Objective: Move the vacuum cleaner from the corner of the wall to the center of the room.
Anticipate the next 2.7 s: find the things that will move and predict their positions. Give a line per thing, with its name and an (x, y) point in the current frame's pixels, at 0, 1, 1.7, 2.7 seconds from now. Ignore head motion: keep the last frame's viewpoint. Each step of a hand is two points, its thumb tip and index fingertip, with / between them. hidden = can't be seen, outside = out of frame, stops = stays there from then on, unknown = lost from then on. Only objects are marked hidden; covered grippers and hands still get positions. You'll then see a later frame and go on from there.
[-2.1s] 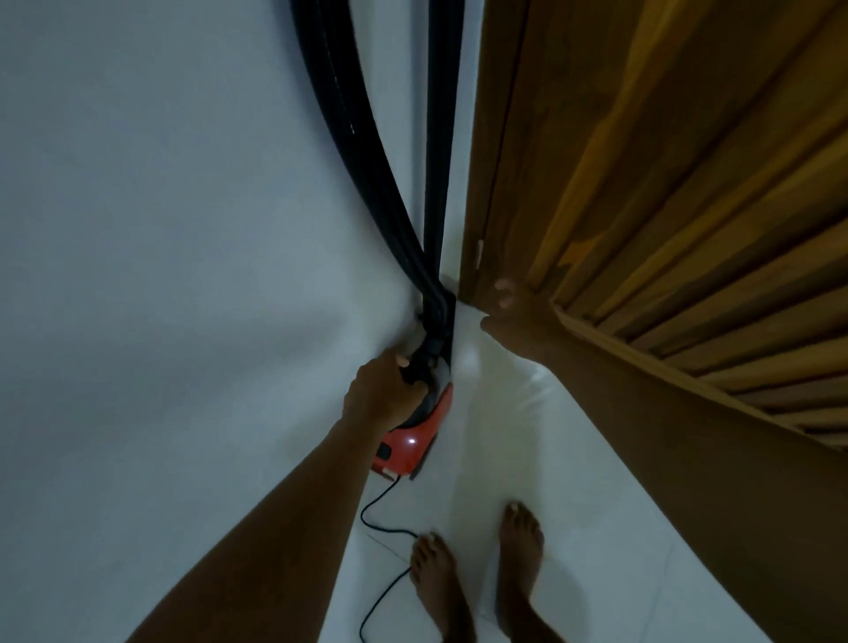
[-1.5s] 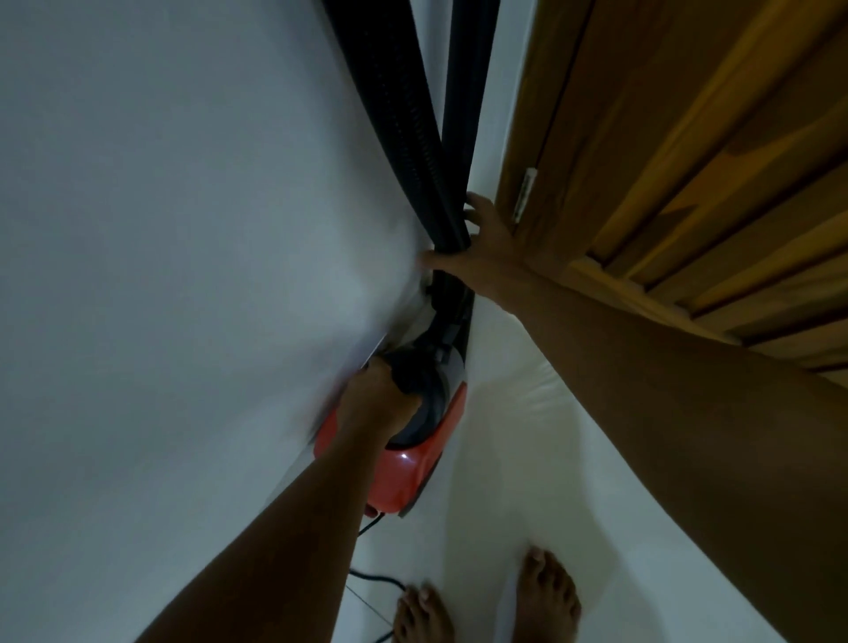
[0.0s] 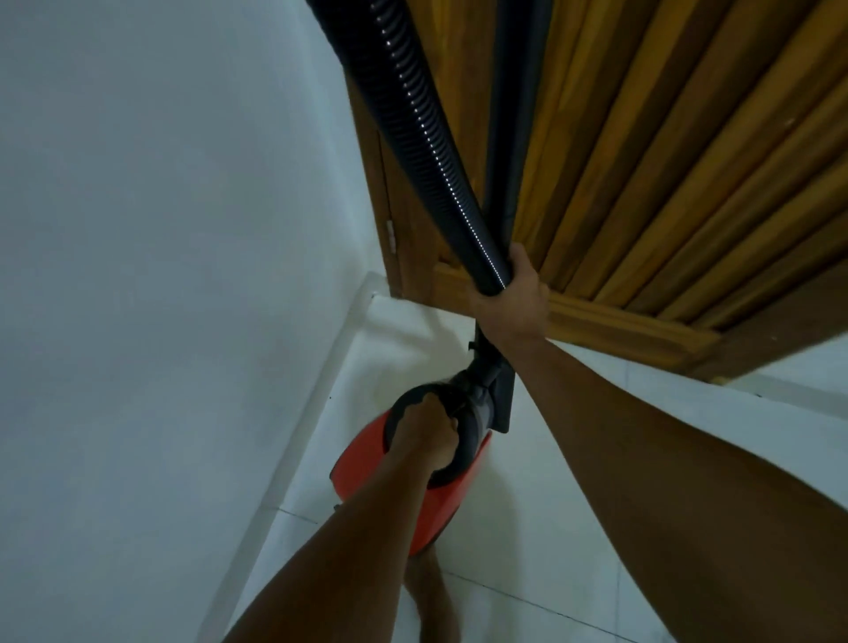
red and black vacuum cleaner canister: (417, 451) outside outside outside
black extension tube with suction head: (504, 199) outside outside outside
black ribbed vacuum hose: (424, 139) hidden hidden outside
left hand: (452, 415)/(434, 404) outside outside outside
right hand: (469, 284)/(491, 251) outside outside outside

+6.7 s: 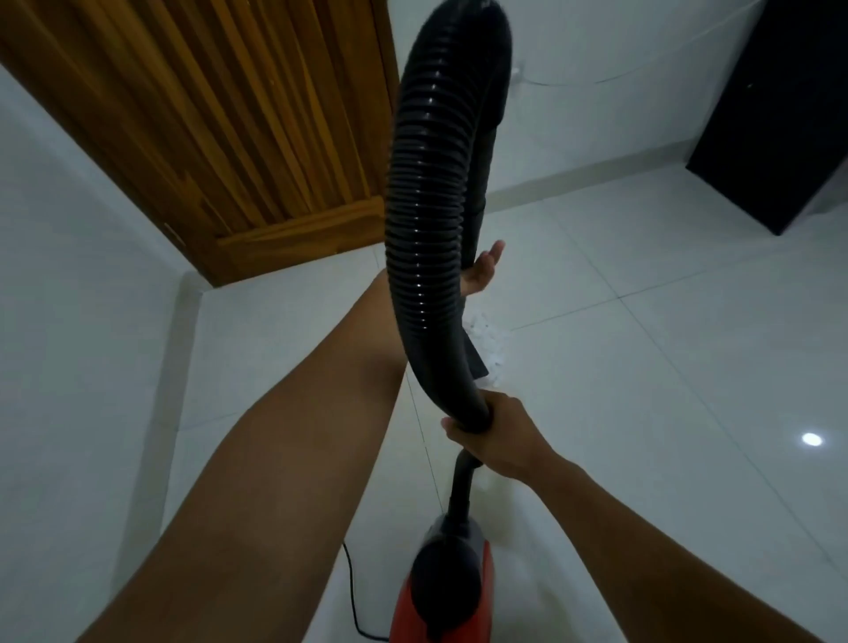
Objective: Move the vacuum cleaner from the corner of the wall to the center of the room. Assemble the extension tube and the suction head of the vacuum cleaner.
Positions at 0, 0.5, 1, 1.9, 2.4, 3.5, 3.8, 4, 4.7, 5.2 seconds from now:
black extension tube with suction head: (474, 225) (424, 279) (437, 97) (445, 63) (471, 116) (464, 354) (473, 396) (473, 414) (484, 436) (490, 445)
black ribbed vacuum hose: (428, 252) (481, 199) (475, 262) (447, 405) (487, 522) outside outside outside outside outside
right hand: (446, 425)/(451, 420) (405, 372)/(422, 363) (440, 428)/(435, 392) (434, 94)/(443, 127) (454, 145)/(459, 171) (455, 292)/(456, 316) (460, 329)/(459, 352) (443, 356)/(462, 382) (460, 406)/(472, 416) (463, 435)/(475, 438)

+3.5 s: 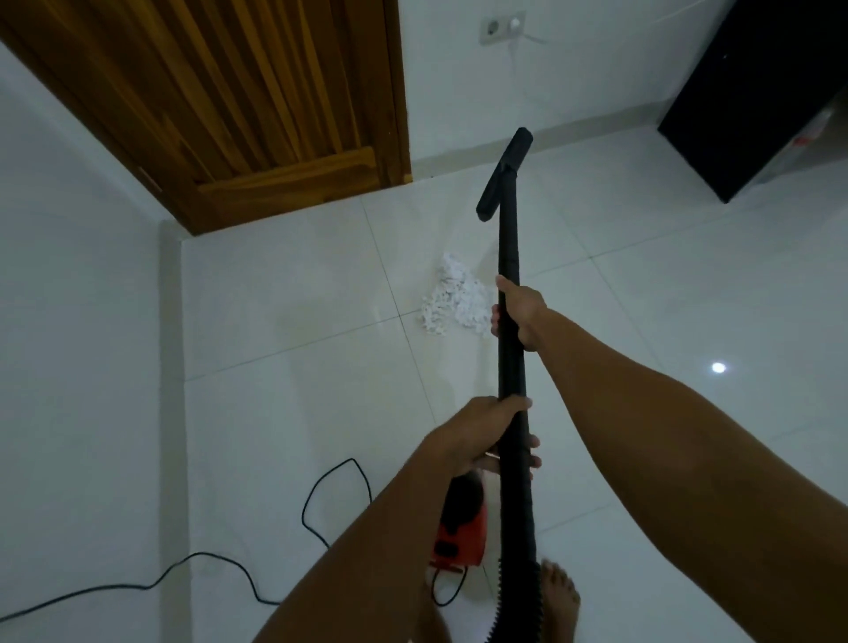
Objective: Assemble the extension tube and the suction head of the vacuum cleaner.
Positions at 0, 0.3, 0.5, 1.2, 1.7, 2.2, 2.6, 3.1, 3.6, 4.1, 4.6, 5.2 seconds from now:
black extension tube with suction head: (510, 338) (513, 368) (512, 380) (517, 395) (521, 402) (533, 407) (525, 416) (548, 428) (568, 421) (578, 426) (580, 467) (597, 502)
black ribbed vacuum hose: (517, 617) (564, 640) (545, 641) (583, 631) (613, 619) (582, 614) (551, 614) (612, 635) outside outside outside outside
left hand: (535, 406)/(526, 420) (546, 425)/(535, 422) (542, 442)/(526, 436) (553, 445)/(551, 448) (558, 438)/(552, 445) (562, 447)/(558, 455) (544, 444)/(545, 457) (574, 448)/(572, 462) (611, 437)/(595, 465) (620, 448)/(608, 486) (642, 529)/(631, 552) (669, 611)/(646, 614)
right hand: (494, 282)/(494, 302) (495, 312)/(494, 330) (481, 333)/(492, 352) (492, 371)/(500, 377) (494, 393)/(501, 394) (508, 390)/(513, 399) (508, 408)/(511, 408) (528, 423)/(535, 433) (546, 415)/(548, 423) (554, 429)/(562, 439) (564, 474)/(563, 487) (582, 498)/(574, 503)

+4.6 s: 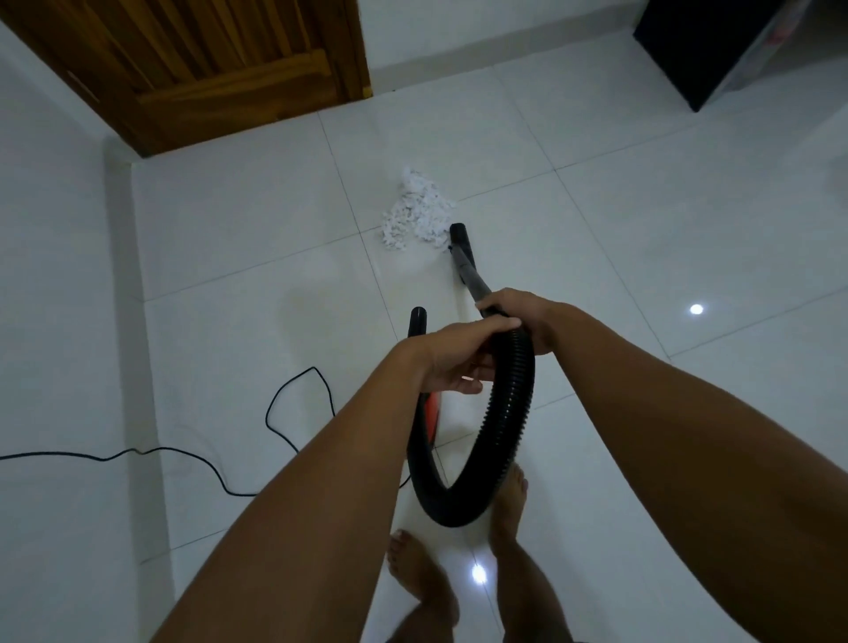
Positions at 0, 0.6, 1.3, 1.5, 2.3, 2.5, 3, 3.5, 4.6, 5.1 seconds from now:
black extension tube with suction head: (482, 293) (487, 311) (501, 334) (503, 350) (505, 385) (503, 386) (492, 413) (475, 416) (478, 414) (484, 412)
black ribbed vacuum hose: (453, 506) (454, 515) (479, 549) (483, 565) (512, 604) (510, 610) outside (450, 560) (440, 541) (444, 533)
left hand: (523, 325)/(521, 358) (530, 374)/(523, 399) (559, 455)/(543, 455) (565, 496)/(551, 484) (558, 569)/(557, 557) (544, 490)/(539, 493) (435, 454)/(442, 462) (413, 460)/(403, 447) (422, 446)/(398, 425) (416, 413)/(405, 387)
right hand: (474, 310)/(477, 328) (482, 320)/(479, 332) (498, 362)/(503, 359) (500, 378)/(505, 379) (502, 406)/(504, 413) (503, 405)/(504, 417) (484, 438)/(490, 439) (471, 434)/(481, 418) (470, 432)/(480, 434) (476, 432)/(487, 432)

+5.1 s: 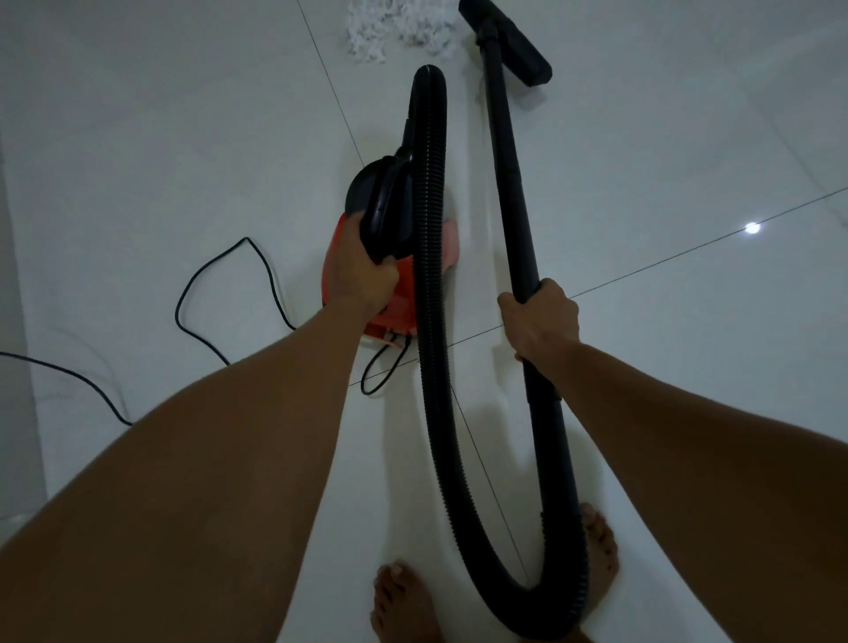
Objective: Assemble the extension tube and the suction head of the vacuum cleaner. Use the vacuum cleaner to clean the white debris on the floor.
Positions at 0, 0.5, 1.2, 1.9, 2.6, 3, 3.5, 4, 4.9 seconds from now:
red and black vacuum cleaner canister: (391, 249) (380, 282) (379, 315) (381, 318) (358, 299) stops
black extension tube with suction head: (521, 259) (509, 291) (510, 306) (495, 307) (520, 301) (613, 129) outside outside outside
black ribbed vacuum hose: (450, 477) (468, 515) (458, 534) (439, 526) (445, 541) outside (677, 598) (587, 261) (418, 52)
left hand: (390, 263)/(370, 217) (352, 307)/(353, 268) (378, 385)/(358, 311) (368, 383)/(349, 307) (351, 294)/(337, 264) (651, 55)/(585, 130) outside outside outside/(580, 14)
right hand: (508, 295)/(527, 299) (498, 327)/(519, 328) (497, 340)/(518, 342) (480, 336)/(503, 336) (504, 333)/(530, 335) (604, 242)/(629, 247) outside/(770, 11) outside (644, 2)/(658, 27)

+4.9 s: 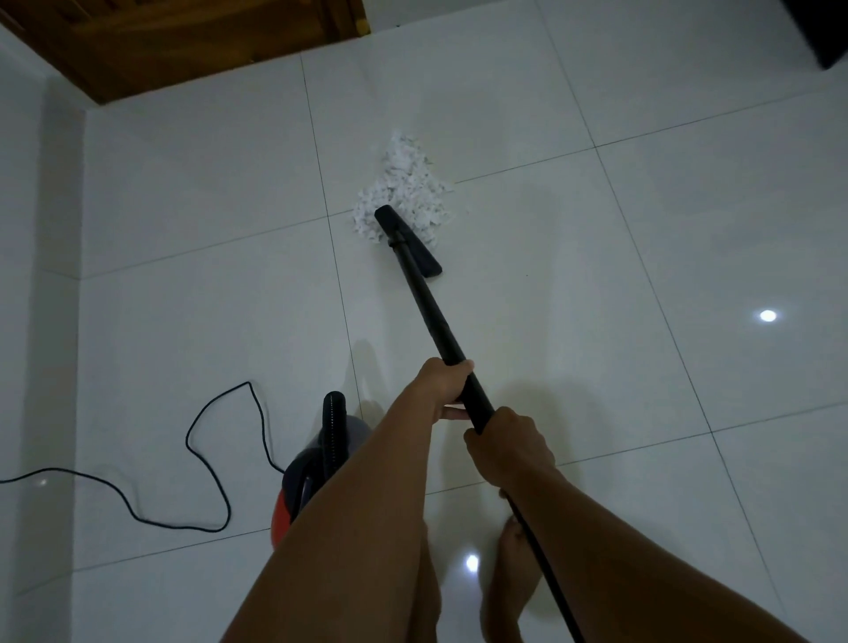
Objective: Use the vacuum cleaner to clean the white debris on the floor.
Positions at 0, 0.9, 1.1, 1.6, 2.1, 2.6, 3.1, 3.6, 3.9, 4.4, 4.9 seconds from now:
black extension tube with suction head: (457, 365) (492, 371) (484, 373) (450, 387) (437, 389) (432, 382) (417, 353) (418, 336) (415, 333) (430, 327) (453, 333)
black ribbed vacuum hose: (334, 431) (347, 445) (348, 447) (341, 433) (333, 434) (431, 619) (409, 566) (402, 538) (406, 534) (424, 521) (451, 535)
left hand: (472, 366)/(464, 373) (517, 368)/(486, 369) (517, 375)/(478, 373) (461, 385)/(454, 389) (447, 391)/(443, 391) (448, 382)/(446, 386) (432, 359)/(432, 366) (434, 346)/(436, 350) (429, 342)/(433, 346) (445, 335)/(448, 343) (469, 341)/(471, 346)
right hand: (474, 428)/(492, 426) (505, 442)/(519, 433) (494, 442)/(507, 437) (467, 448)/(476, 433) (450, 447)/(464, 442) (456, 439)/(472, 433) (443, 408)/(457, 402) (442, 390)/(457, 382) (437, 387)/(452, 379) (454, 378)/(470, 368) (476, 389)/(493, 378)

